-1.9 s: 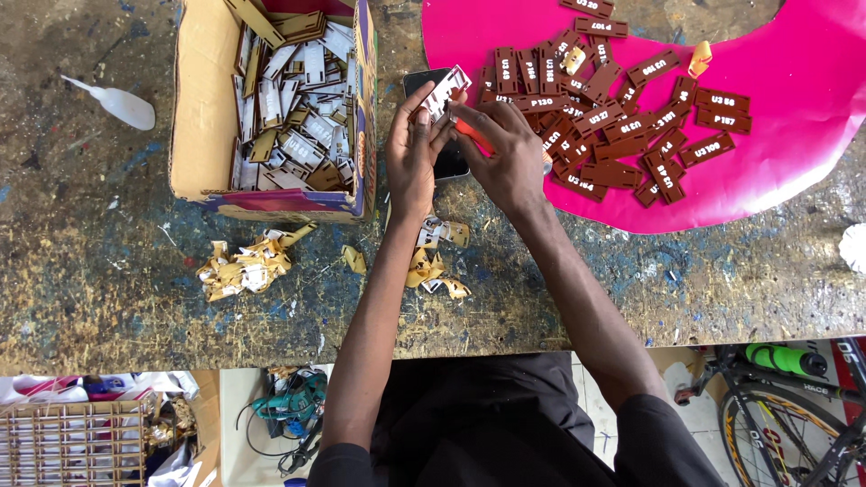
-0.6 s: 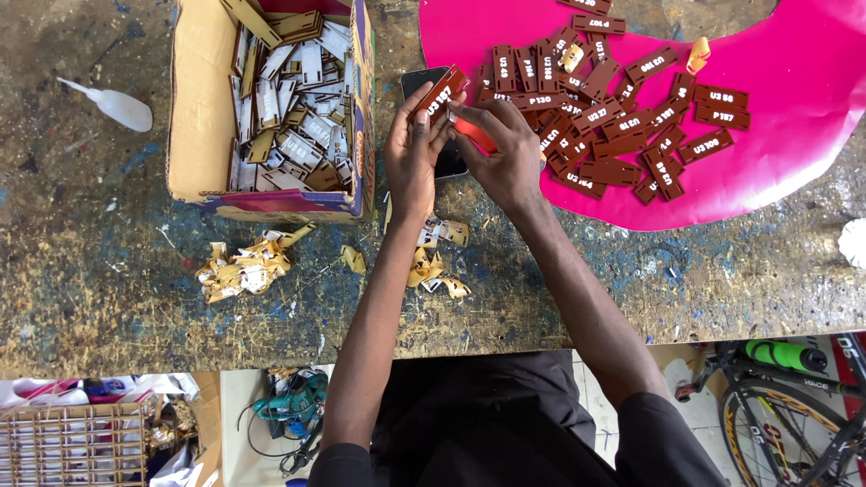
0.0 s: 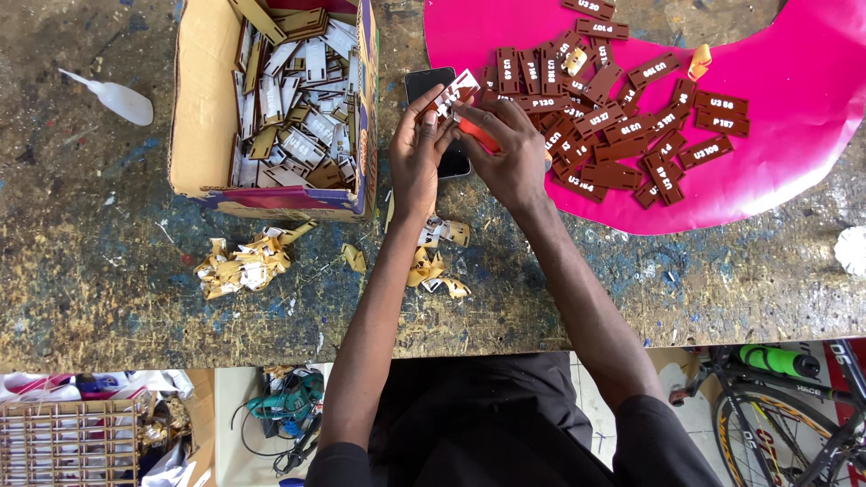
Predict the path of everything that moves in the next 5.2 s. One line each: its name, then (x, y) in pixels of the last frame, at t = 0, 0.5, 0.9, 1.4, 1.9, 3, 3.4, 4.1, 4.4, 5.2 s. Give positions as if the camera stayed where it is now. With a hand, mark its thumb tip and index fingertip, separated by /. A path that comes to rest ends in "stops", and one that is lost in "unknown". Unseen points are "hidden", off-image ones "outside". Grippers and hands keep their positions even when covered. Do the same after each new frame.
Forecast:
orange utility knife: (479, 137) (481, 136) (479, 135) (479, 135) (479, 135) (483, 169) (485, 178) stops
brown tag marked U3 187: (452, 97) (454, 98) (453, 97) (452, 97) (453, 99) (454, 98) (464, 111) stops
left hand: (431, 120)/(441, 95) (431, 119)/(440, 95) (430, 119)/(440, 96) (430, 119)/(440, 95) (430, 120)/(441, 96) (433, 120)/(439, 95) (453, 121)/(454, 99) stops
right hand: (460, 137)/(460, 112) (460, 138)/(460, 110) (459, 137)/(461, 110) (458, 137)/(460, 111) (458, 137)/(460, 112) (479, 127)/(475, 115) (474, 122)/(470, 130) stops

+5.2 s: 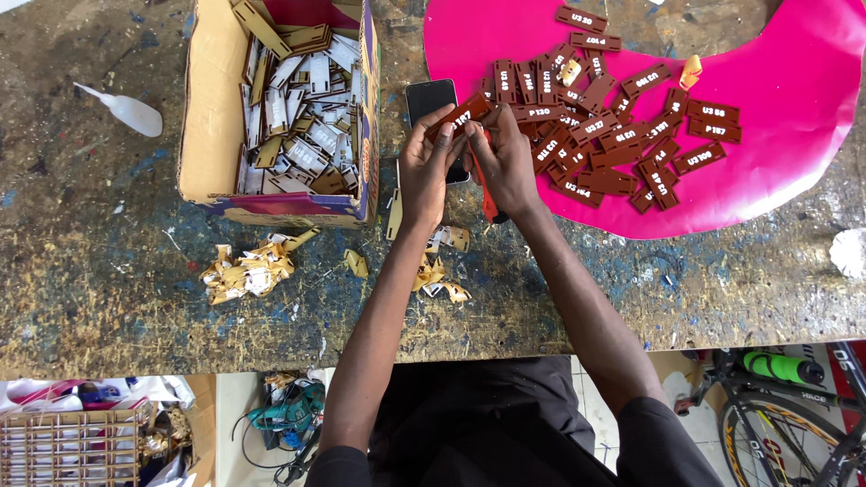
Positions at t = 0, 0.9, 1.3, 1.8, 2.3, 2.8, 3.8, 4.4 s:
orange utility knife: (483, 184) (490, 180) (485, 184) (510, 169) (503, 178) (490, 181) (484, 175) (484, 184)
brown tag marked U3 187: (459, 119) (456, 118) (452, 121) (441, 130) (440, 134) (450, 137) (408, 112) (418, 95)
left hand: (450, 128)/(452, 108) (446, 131)/(445, 110) (445, 129)/(443, 110) (403, 125)/(436, 123) (409, 116)/(432, 118) (460, 137)/(424, 90) (426, 113)/(415, 86) (441, 107)/(445, 88)
right hand: (473, 133)/(474, 137) (467, 133)/(472, 140) (472, 134)/(471, 146) (544, 98)/(517, 126) (495, 112)/(486, 126) (475, 128)/(475, 126) (469, 138)/(462, 143) (471, 131)/(461, 140)

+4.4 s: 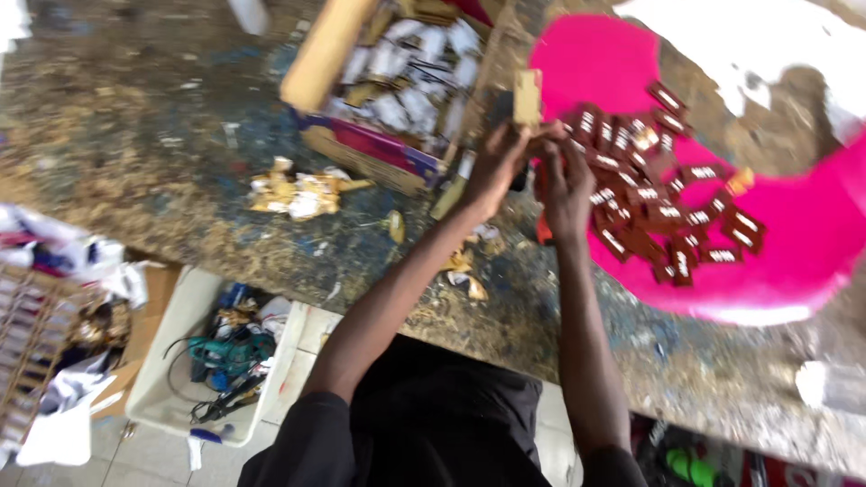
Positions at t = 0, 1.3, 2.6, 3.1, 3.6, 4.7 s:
orange utility knife: (544, 203) (556, 184) (558, 197) (558, 176) (560, 171) (552, 203)
brown tag marked U3 187: (528, 100) (534, 110) (543, 117) (518, 122) (527, 122) (508, 127)
left hand: (546, 119)/(551, 105) (543, 135)/(549, 123) (553, 145)/(561, 135) (539, 145)/(529, 116) (542, 142)/(535, 107) (494, 106)/(522, 94)
right hand: (554, 152)/(541, 156) (543, 155)/(534, 162) (555, 151)/(541, 171) (538, 166)/(536, 175) (539, 158)/(546, 171) (519, 178)/(530, 170)

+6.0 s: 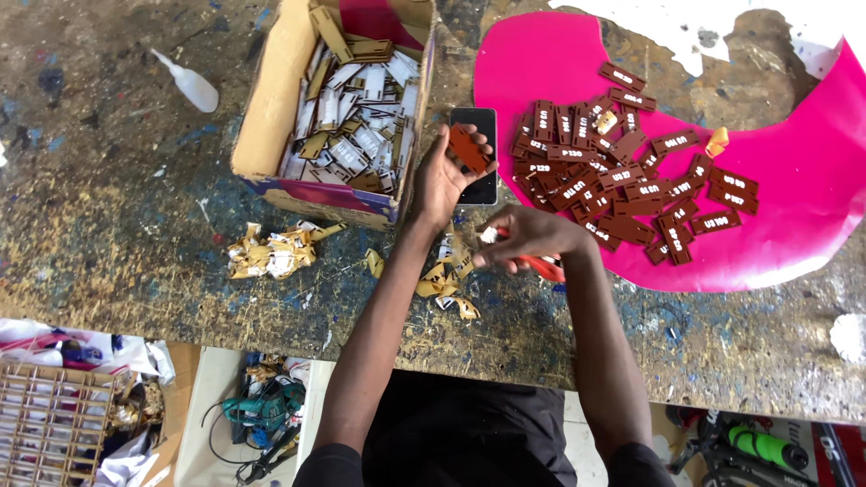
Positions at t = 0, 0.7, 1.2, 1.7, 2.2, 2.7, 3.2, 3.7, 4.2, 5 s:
orange utility knife: (530, 260) (567, 210) (565, 202) (548, 208) (543, 206) (537, 211) (522, 218) (513, 219) (541, 217) (511, 202)
brown tag marked U3 187: (468, 149) (571, 184) stops
brown tag with tan and white backing paper: (420, 226) (420, 226) (420, 226) (420, 226) (420, 226) (420, 226) (420, 226) (432, 221) (480, 187) (452, 156)
small bunch of paper scraps: (448, 280) (448, 280) (450, 287) (368, 277) (290, 267) hidden hidden hidden hidden hidden
large heap of paper scraps: (273, 252) (273, 252) (273, 252) (273, 252) (273, 252) (280, 232) (285, 248) (272, 255) stops
left hand: (443, 126)/(477, 125) (473, 167)/(473, 150) (463, 306)/(457, 298) (384, 293)/(378, 268) (322, 277)/(318, 269) (311, 209)/(240, 180) (279, 247)/(269, 229) (434, 253)/(440, 235) (489, 183)/(476, 164) (473, 145)/(477, 130)
right hand: (484, 270)/(472, 254) (546, 158)/(557, 169) (555, 149)/(571, 161) (532, 156)/(540, 169) (527, 162)/(531, 165) (516, 162)/(526, 175) (492, 176)/(503, 187) (508, 155)/(502, 165) (520, 158)/(520, 163) (527, 159)/(502, 162)

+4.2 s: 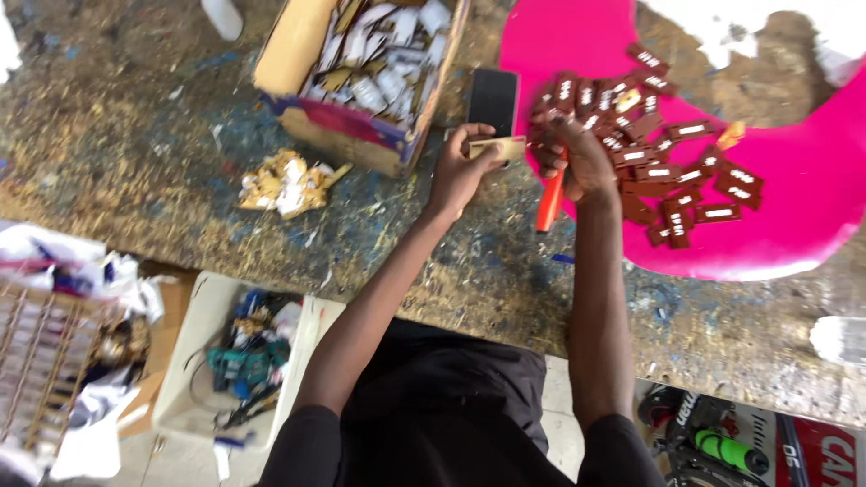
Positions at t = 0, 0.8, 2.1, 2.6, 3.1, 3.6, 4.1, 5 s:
orange utility knife: (552, 187) (525, 168) (533, 179) (528, 184) (529, 184) (528, 183) (552, 156) (532, 167)
brown tag with tan and white backing paper: (497, 149) (473, 114) (296, 178) (322, 190) (322, 189) (298, 182) (524, 109) (492, 119)
left hand: (506, 147)/(495, 127) (495, 106)/(501, 93) (314, 192)/(297, 170) (336, 191)/(342, 180) (350, 191)/(349, 181) (313, 195)/(316, 181) (535, 116)/(541, 107) (511, 118)/(508, 105)
right hand: (539, 125)/(538, 131) (547, 125)/(521, 128) (536, 119)/(521, 138) (518, 128)/(511, 143) (518, 131)/(509, 145) (523, 129)/(514, 143) (567, 106)/(550, 120) (527, 127)/(516, 144)

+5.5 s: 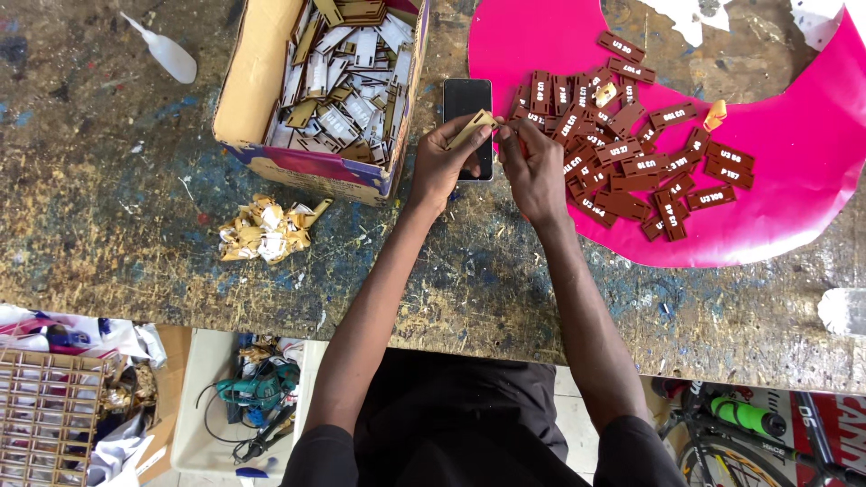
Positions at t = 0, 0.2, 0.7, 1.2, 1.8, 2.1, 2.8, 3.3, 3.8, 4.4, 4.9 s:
orange utility knife: (524, 152) (523, 152) (523, 170) (534, 153) (539, 151) (534, 150) (511, 169) (495, 193) (466, 219) (449, 196) (510, 195)
brown tag with tan and white backing paper: (471, 130) (469, 130) (472, 131) (481, 134) (469, 126) (486, 135) (496, 128) (467, 116) (465, 118) (460, 116) (488, 124)
tan backing paper strip: hidden hidden hidden hidden hidden hidden (480, 142) (466, 159) (431, 218) (358, 219) (358, 219)
left hand: (493, 130)/(488, 115) (491, 132)/(487, 115) (492, 140)/(489, 128) (500, 142)/(500, 122) (480, 134)/(481, 103) (495, 141)/(505, 114) (483, 126)/(502, 127) (462, 115)/(476, 95) (489, 124)/(477, 85) (477, 108)/(475, 92) (487, 116)/(472, 89)
right hand: (507, 134)/(494, 155) (505, 137)/(493, 155) (508, 134)/(497, 160) (513, 132)/(508, 145) (507, 139)/(517, 137) (507, 145)/(510, 145) (493, 159)/(494, 162) (472, 192)/(480, 198) (433, 222)/(443, 222) (421, 195)/(428, 186) (512, 133)/(510, 135)

